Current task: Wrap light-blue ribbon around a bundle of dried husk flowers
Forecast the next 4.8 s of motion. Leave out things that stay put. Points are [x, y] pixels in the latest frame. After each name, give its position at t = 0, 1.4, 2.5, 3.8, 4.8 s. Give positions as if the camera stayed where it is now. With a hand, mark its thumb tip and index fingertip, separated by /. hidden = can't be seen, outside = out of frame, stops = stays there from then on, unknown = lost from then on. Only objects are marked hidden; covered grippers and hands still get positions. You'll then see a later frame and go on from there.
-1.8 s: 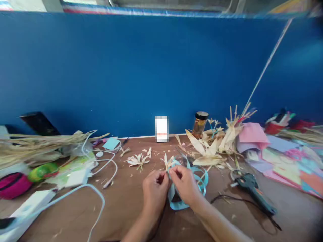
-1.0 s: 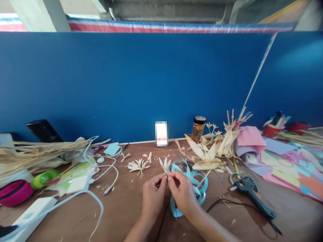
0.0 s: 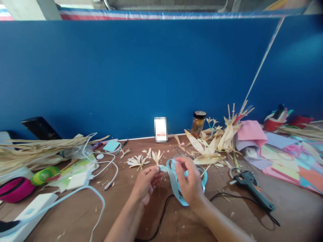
dried husk flower bundle: [157, 159] [161, 162] [177, 182] [171, 173] [169, 172]
light-blue ribbon: [184, 182] [189, 178] [189, 189] [185, 189] [185, 188]
left hand: [160, 167]/[160, 168] [164, 172]/[164, 176] [177, 194]/[175, 191] [174, 178]/[170, 183] [173, 175]/[170, 181]
right hand: [177, 166]/[174, 163] [168, 172]/[166, 176] [177, 179]/[176, 182] [174, 170]/[173, 170] [172, 170]/[169, 165]

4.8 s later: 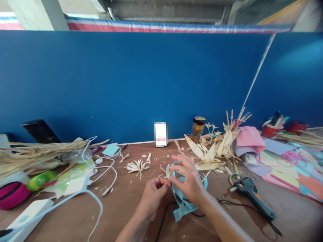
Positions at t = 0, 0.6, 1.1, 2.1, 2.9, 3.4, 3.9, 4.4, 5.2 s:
dried husk flower bundle: [170, 177] [170, 177] [170, 176] [167, 170] [164, 170] [158, 167] [150, 183] [156, 188] [136, 177]
light-blue ribbon: [185, 195] [185, 195] [186, 193] [188, 195] [187, 192] [188, 196] [187, 199] [189, 195] [185, 186]
left hand: [173, 181]/[170, 188] [174, 183]/[170, 189] [173, 182]/[171, 188] [168, 179]/[166, 181] [167, 177]/[165, 180] [160, 177]/[159, 178] [153, 194]/[152, 194] [159, 200]/[159, 199] [140, 187]/[139, 186]
right hand: [172, 176]/[169, 170] [172, 175]/[170, 174] [173, 174]/[169, 175] [170, 177]/[170, 182] [168, 178]/[168, 182] [167, 179]/[165, 179] [168, 191]/[165, 193] [161, 199]/[162, 203] [205, 181]/[196, 182]

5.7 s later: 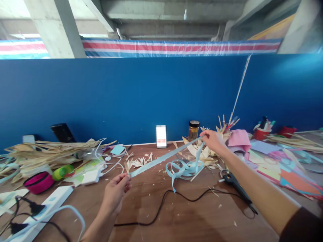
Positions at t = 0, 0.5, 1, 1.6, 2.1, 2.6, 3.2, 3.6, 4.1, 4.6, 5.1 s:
dried husk flower bundle: [128, 167] [154, 166] [165, 165] [166, 168] [167, 169] [168, 168] [170, 165] [170, 162] [170, 165] stops
light-blue ribbon: [183, 165] [178, 172] [192, 169] [191, 167] [191, 167] [191, 167] [193, 167] stops
left hand: [132, 175]/[129, 175] [156, 174]/[155, 175] [167, 171]/[165, 172] [167, 174]/[166, 176] [168, 177]/[169, 179] [168, 177]/[171, 179] [171, 174]/[170, 170] [171, 172]/[173, 179] [173, 176]/[172, 183] [172, 174]/[172, 177] [172, 175]/[173, 174]
right hand: [205, 137]/[201, 136] [182, 157]/[177, 152] [168, 171]/[167, 174] [169, 174]/[169, 177] [170, 177]/[168, 179] [170, 176]/[168, 179] [169, 170]/[171, 176] [172, 167]/[172, 174] [171, 170]/[172, 176] [171, 171]/[173, 177] [171, 172]/[174, 178]

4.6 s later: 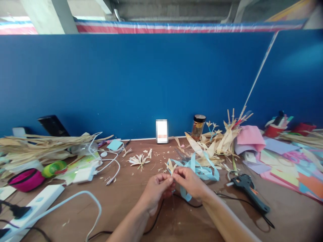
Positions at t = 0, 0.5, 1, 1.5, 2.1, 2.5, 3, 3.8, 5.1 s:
dried husk flower bundle: [171, 167] [170, 168] [169, 169] [169, 167] [169, 166] [168, 167] [167, 168] [165, 167] [164, 167]
left hand: [173, 177]/[173, 180] [173, 179]/[175, 177] [172, 178]/[174, 177] [172, 176]/[174, 175] [172, 175]/[174, 176] [173, 176]/[174, 176] [171, 178]/[171, 176] [172, 176]/[172, 174] [168, 174]/[168, 175]

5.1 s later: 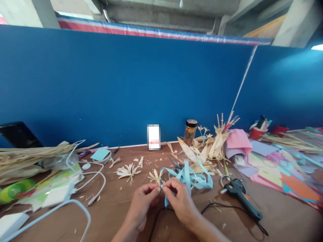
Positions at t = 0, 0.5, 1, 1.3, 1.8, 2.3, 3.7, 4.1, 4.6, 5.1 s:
right hand: [165, 186]/[163, 191] [165, 188]/[164, 192] [165, 188]/[163, 191] [164, 190]/[162, 191] [162, 189]/[164, 193] [162, 193]/[166, 197] [165, 192]/[167, 195] [166, 189]/[167, 192] stops

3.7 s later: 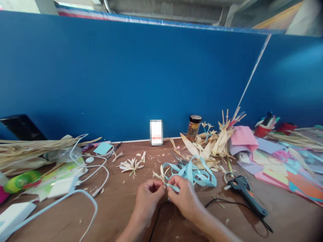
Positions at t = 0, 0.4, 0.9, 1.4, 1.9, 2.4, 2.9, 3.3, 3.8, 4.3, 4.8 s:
dried husk flower bundle: [162, 175] [162, 173] [164, 172] [162, 171] [159, 173] [157, 173] [157, 172] [156, 173] stops
left hand: [166, 185]/[164, 186] [167, 184]/[166, 183] [167, 184]/[166, 183] [166, 182]/[167, 181] [165, 182]/[165, 183] [164, 182]/[162, 185] [164, 181]/[162, 184] [163, 181]/[161, 184] [160, 180]/[158, 182] stops
right hand: [168, 187]/[170, 190] [169, 184]/[171, 187] [167, 184]/[169, 187] [167, 184]/[167, 187] [168, 183]/[166, 187] [168, 183]/[166, 189] [167, 186]/[166, 189] [172, 178]/[170, 181] [166, 189]/[165, 191] [164, 186]/[166, 192] [165, 185]/[166, 191]

